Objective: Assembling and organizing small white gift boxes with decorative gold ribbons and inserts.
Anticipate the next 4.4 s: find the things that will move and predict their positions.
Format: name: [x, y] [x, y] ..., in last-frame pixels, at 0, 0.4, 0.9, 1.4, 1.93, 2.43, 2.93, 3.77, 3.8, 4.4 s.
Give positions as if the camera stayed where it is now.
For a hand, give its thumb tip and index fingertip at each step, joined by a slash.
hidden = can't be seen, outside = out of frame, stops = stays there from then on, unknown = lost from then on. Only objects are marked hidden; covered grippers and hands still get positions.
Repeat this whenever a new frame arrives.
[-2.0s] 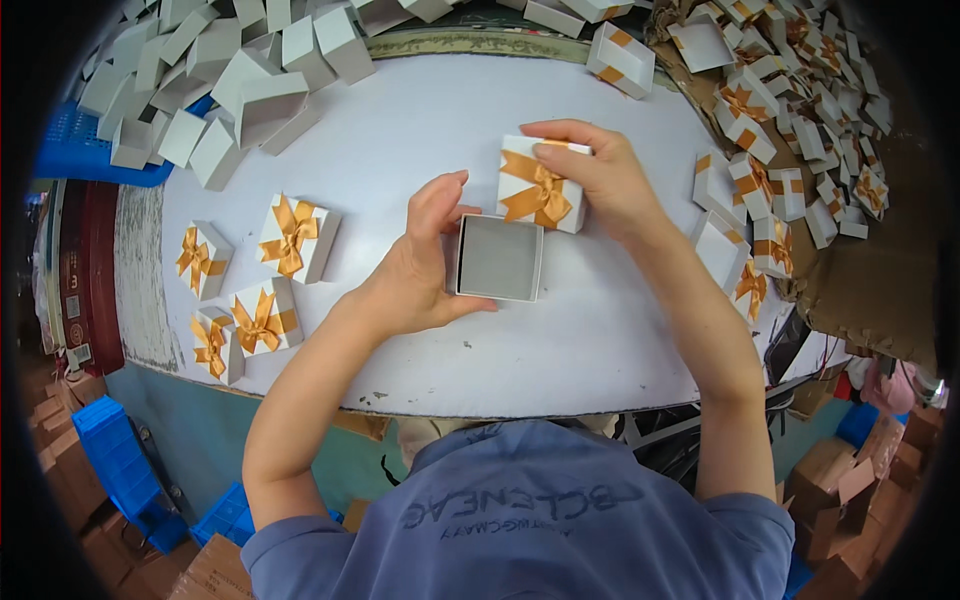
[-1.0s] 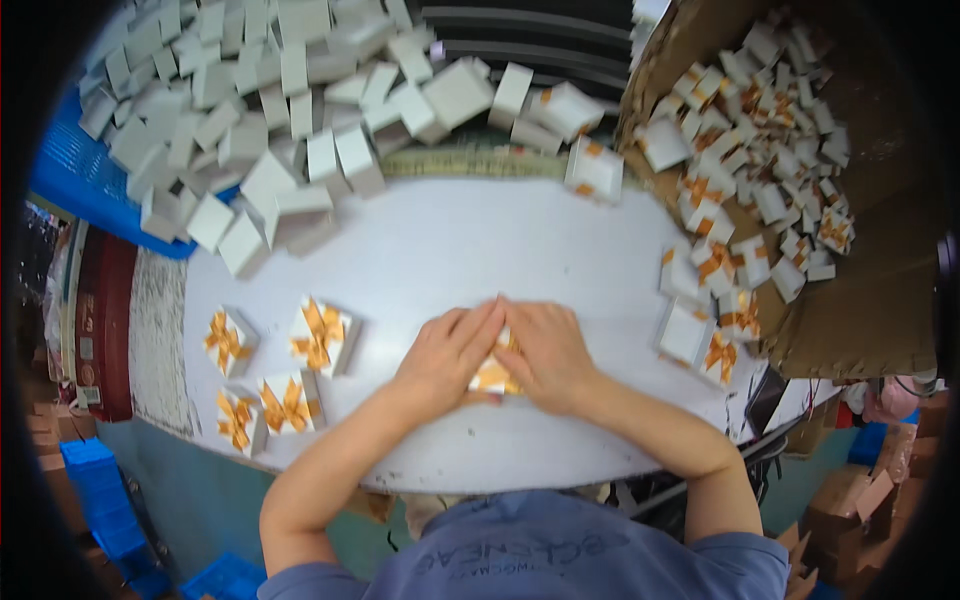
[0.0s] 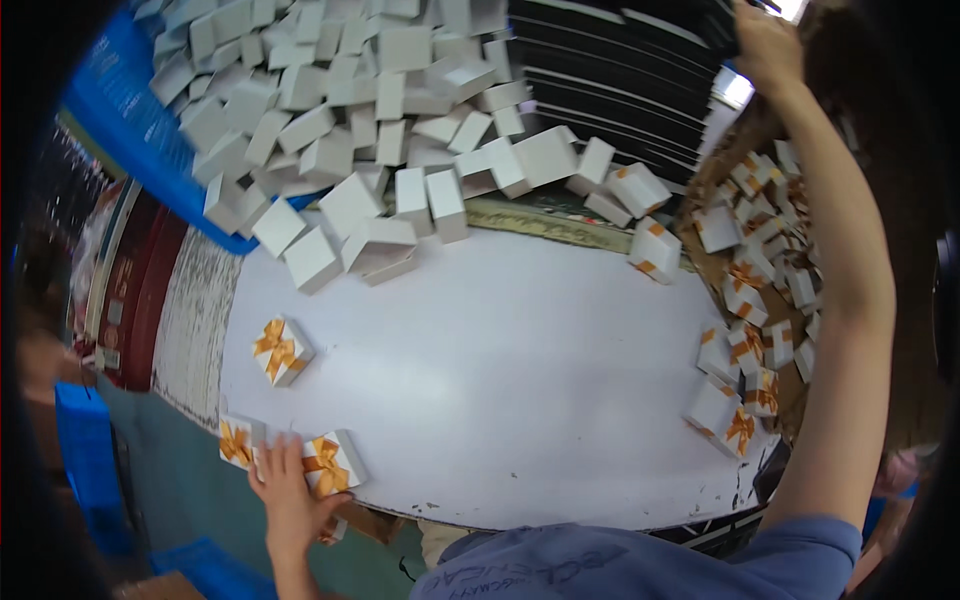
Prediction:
white box base: [379, 243] [383, 242] [499, 396] [516, 407] [531, 438] [531, 447] hidden hidden hidden hidden
grey foam insert: hidden hidden [563, 254] [521, 399] [532, 441] hidden hidden hidden hidden hidden
white box lid with gold bow: [654, 249] [654, 249] [654, 249] [654, 249] [540, 399] [533, 421] [460, 431] [306, 410] stops
white box base: hidden hidden [397, 267] [397, 267] [397, 267] [397, 267] [397, 267] [482, 413] [485, 412] [529, 444]
grey foam insert: hidden hidden hidden [537, 292] [537, 292] [537, 292] [537, 292] [482, 411] [485, 411] hidden
white box lid with gold bow: [638, 189] [638, 189] [638, 189] [638, 189] [638, 189] [638, 189] [638, 189] [642, 188] [651, 184] [533, 416]
left hand: [345, 498]/[292, 440] [390, 293]/[391, 230] [486, 429]/[478, 349] [519, 454]/[530, 396] [525, 449]/[523, 377] [524, 447]/[536, 375] [458, 461]/[462, 384] [482, 456]/[505, 414] [482, 455]/[506, 415] [524, 457]/[514, 388]
right hand: [751, 53]/outside [693, 104]/[636, 45] [566, 287]/[557, 259] [560, 400]/[552, 394] [553, 370]/[545, 360] [540, 439]/[539, 380] [552, 379]/[541, 330] [630, 234]/[629, 222] [646, 215]/[647, 203] [538, 397]/[531, 373]

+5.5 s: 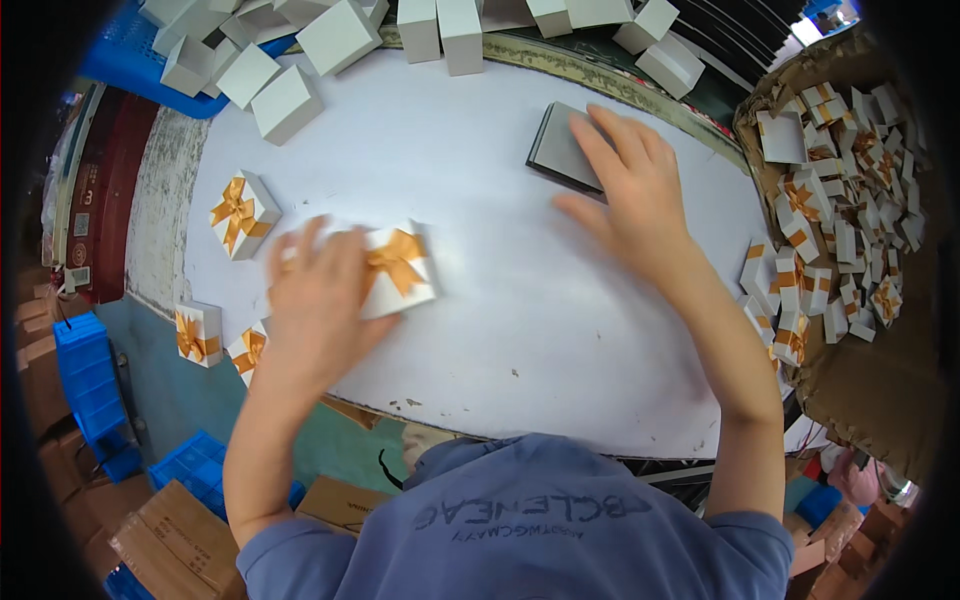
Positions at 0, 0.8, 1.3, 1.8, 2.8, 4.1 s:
white box lid with gold bow: [393, 268] [316, 243] stops
white box base: [286, 103] [541, 287] [525, 269] [583, 294] hidden hidden
grey foam insert: [570, 147] [561, 277] [544, 264] hidden hidden hidden
white box lid with gold bow: [782, 136] [782, 136] [789, 137] [595, 267] [378, 263] [378, 263]
grey foam insert: hidden [564, 121] [564, 121] [564, 121] [593, 259] hidden
left hand: [391, 324]/[365, 221] [526, 331]/[542, 227] [501, 318]/[543, 284] [566, 305]/[607, 207] [534, 318]/[537, 293] [422, 321]/[435, 203]
right hand: [560, 212]/[563, 138] [549, 331]/[524, 311] [744, 151]/[757, 147] [598, 240]/[601, 209] [609, 299]/[603, 282] [621, 238]/[634, 179]

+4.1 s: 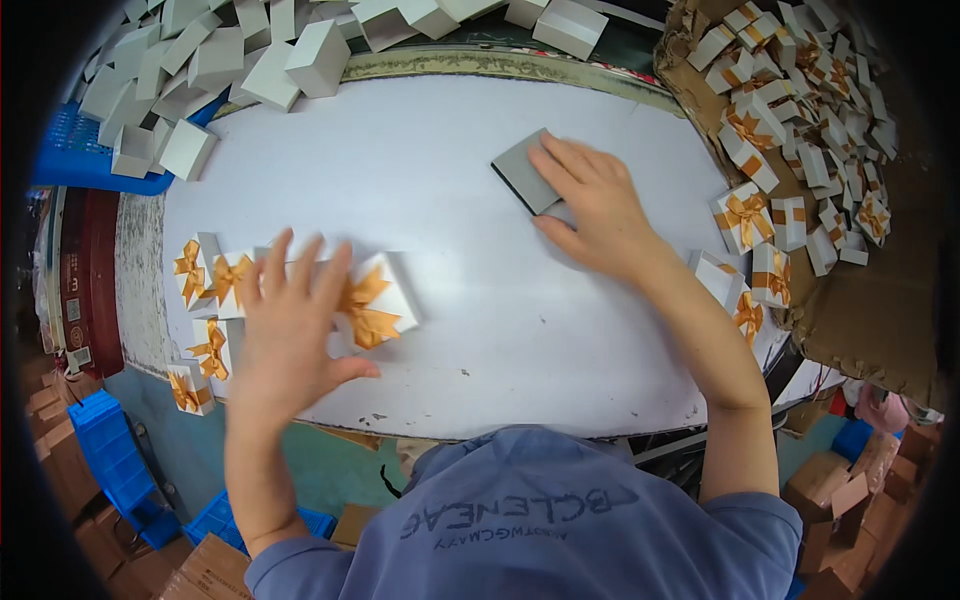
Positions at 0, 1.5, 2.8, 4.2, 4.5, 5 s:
white box lid with gold bow: [377, 300] [345, 301] hidden hidden hidden hidden
white gift box with gold bow: hidden [547, 314] [192, 377] stops
white box base: hidden hidden hidden [418, 168] [418, 168] [499, 342]
grey foam insert: hidden hidden hidden [535, 81] [533, 51] [512, 339]
white box base: hidden hidden hidden [342, 93] [343, 155] [442, 253]
white box base: hidden hidden hidden [289, 52] [344, 99] [335, 168]
left hand: [363, 338]/[343, 229] [527, 338]/[555, 258] [181, 259]/[140, 251] [284, 73]/[264, 49] [299, 145]/[302, 118] [501, 391]/[466, 313]
right hand: [546, 215]/[540, 152] [550, 349]/[553, 276] unknown

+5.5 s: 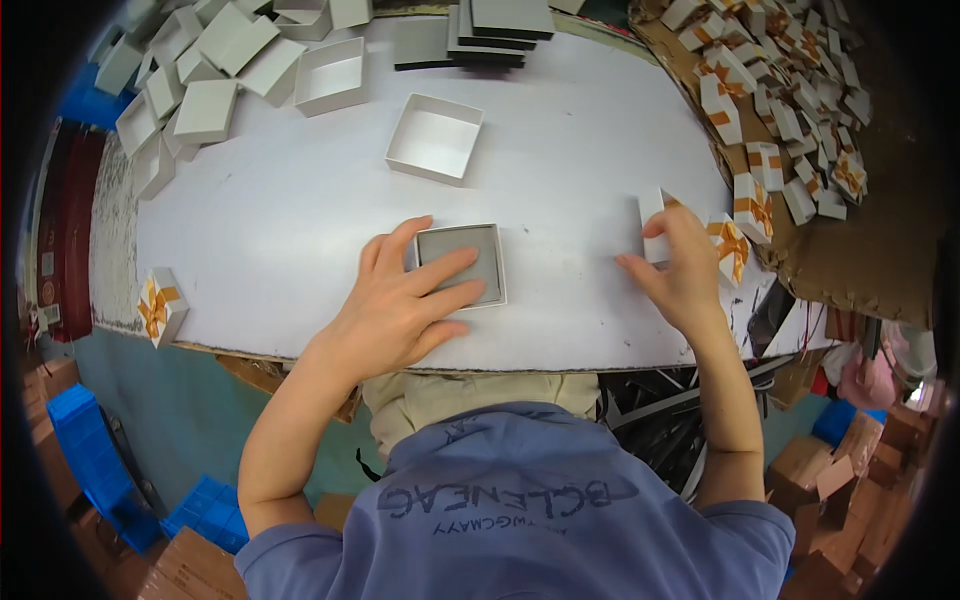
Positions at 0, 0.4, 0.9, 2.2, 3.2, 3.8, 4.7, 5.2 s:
white box base: [459, 267] [474, 300] hidden hidden hidden hidden hidden hidden
white box lid with gold bow: [660, 225] [473, 264] hidden [174, 305] stops
white box base: [435, 138] [435, 138] [435, 138] [522, 322] hidden hidden hidden hidden
white box base: [331, 76] [331, 76] [331, 76] [331, 76] [479, 247] [479, 260] [474, 295] hidden
white box lid with gold bow: [727, 249] [727, 249] hidden [531, 293] [178, 210] stops
grey foam insert: hidden hidden hidden [477, 68] [479, 246] [479, 261] hidden hidden
white box lid with gold bow: hidden hidden hidden hidden hidden [586, 205] [469, 254] [332, 247]
left hand: [445, 312]/[469, 288] [467, 311]/[455, 211] [432, 294]/[401, 184] [510, 326]/[535, 242] [476, 291]/[469, 206] [471, 307]/[476, 227] [472, 304]/[473, 211] [340, 300]/[307, 215]
right hand: [629, 258]/[642, 227] [481, 243]/[474, 211] [512, 42]/[509, 5] [529, 335]/[514, 285] [502, 292]/[481, 272] [605, 179]/[584, 157] [483, 303]/[468, 199] [475, 187]/[460, 108]

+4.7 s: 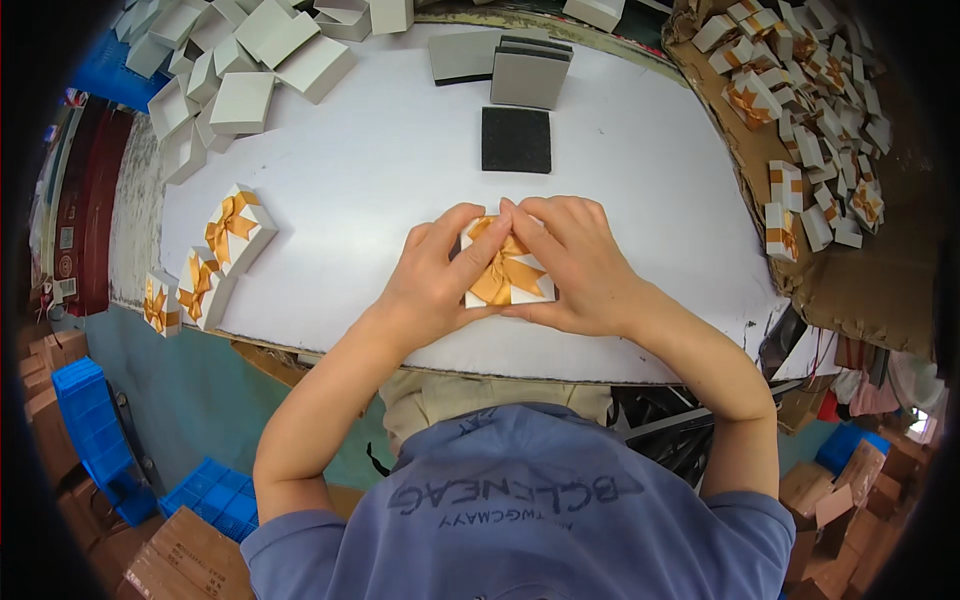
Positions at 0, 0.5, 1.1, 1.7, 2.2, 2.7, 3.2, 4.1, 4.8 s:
white box lid with gold bow: [506, 262] [369, 244] [260, 249] stops
grey and black foam insert: [516, 139] [512, 135] [542, 172] [484, 235] hidden hidden hidden hidden hidden
white box base: [317, 66] [317, 66] [365, 62] [487, 236] [553, 279] hidden hidden hidden hidden
white box lid with gold bow: hidden hidden [777, 214] [785, 214] [569, 242] [431, 225] [297, 219] stops
white box base: hidden hidden [394, 3] [394, 3] [394, 3] [394, 3] [444, 52] [481, 226] hidden
grey foam insert: [528, 78] [528, 78] [528, 78] [528, 78] [528, 78] [542, 37] [499, 51] [487, 220] hidden
white box lid with gold bow: hidden hidden hidden hidden [785, 172] [785, 172] [785, 172] [783, 181] [545, 216]
left hand: [499, 309]/[509, 221] [370, 296]/[343, 210] [381, 101]/[360, 38] [471, 297]/[510, 254] [523, 291]/[558, 193] [403, 221]/[384, 107] [417, 114]/[405, 101] [481, 284]/[498, 245] [525, 262]/[550, 174]
right hand: [511, 310]/[506, 209] [511, 197]/[502, 119] [559, 203]/[535, 177] [726, 223]/[761, 197] [548, 308]/[544, 233] [532, 57]/[546, 16] [491, 87]/[496, 60] [766, 196]/[779, 191] [554, 193]/[551, 175]

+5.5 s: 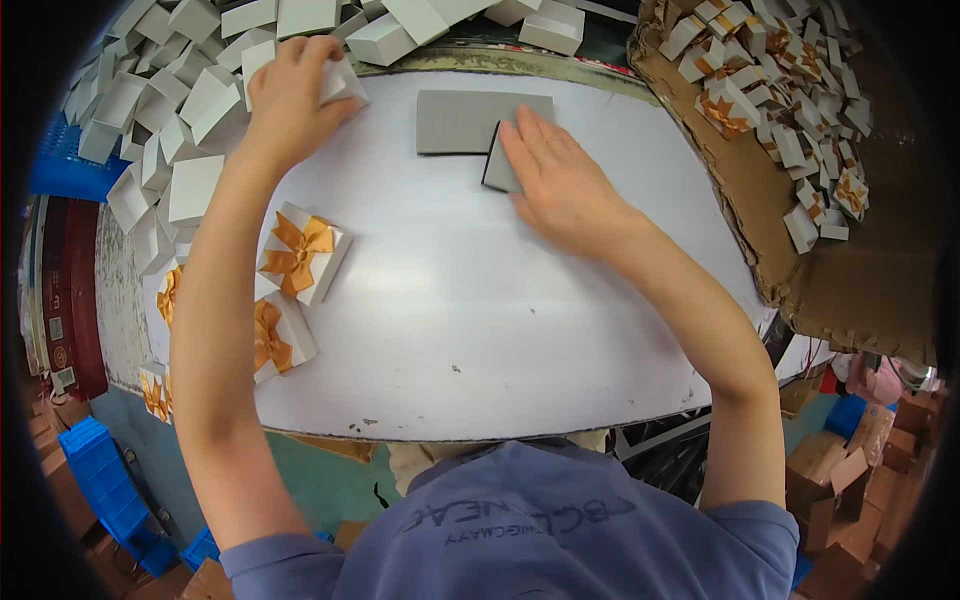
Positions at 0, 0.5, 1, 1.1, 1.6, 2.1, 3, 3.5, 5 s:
white box base: [339, 85] [496, 300] [509, 276] [530, 293] hidden hidden hidden hidden hidden
grey foam insert: [510, 157] [499, 295] [509, 277] [529, 299] hidden hidden hidden hidden hidden
white box lid with gold bow: hidden hidden [565, 204] [535, 245] [425, 233] [326, 238] stops
white box base: hidden hidden hidden hidden [276, 70] [288, 76] [497, 260] [519, 295] [518, 324]
grey foam insert: [451, 122] [451, 122] [451, 122] [451, 122] [435, 111] [493, 203] [530, 243] [564, 290] hidden
grey foam insert: [521, 111] [521, 111] [521, 111] [521, 111] [544, 130] [559, 143] [577, 156] stops
white box lid with gold bow: hidden hidden hidden hidden hidden hidden [690, 106] [653, 172] [515, 296]
left hand: [346, 99]/[340, 49] [497, 343]/[506, 270] [496, 322]/[479, 226] [517, 321]/[491, 194] [412, 289]/[393, 191] [289, 107]/[275, 101] [514, 345]/[495, 279] [504, 335]/[498, 266] [512, 332]/[522, 233]
right hand: [519, 184]/[500, 137] [523, 339]/[496, 318] [588, 183]/[566, 165] [538, 220]/[522, 212] [461, 152]/[472, 124] [541, 209]/[512, 203] [686, 128]/[691, 120] [561, 294]/[546, 280] [523, 276]/[513, 238]

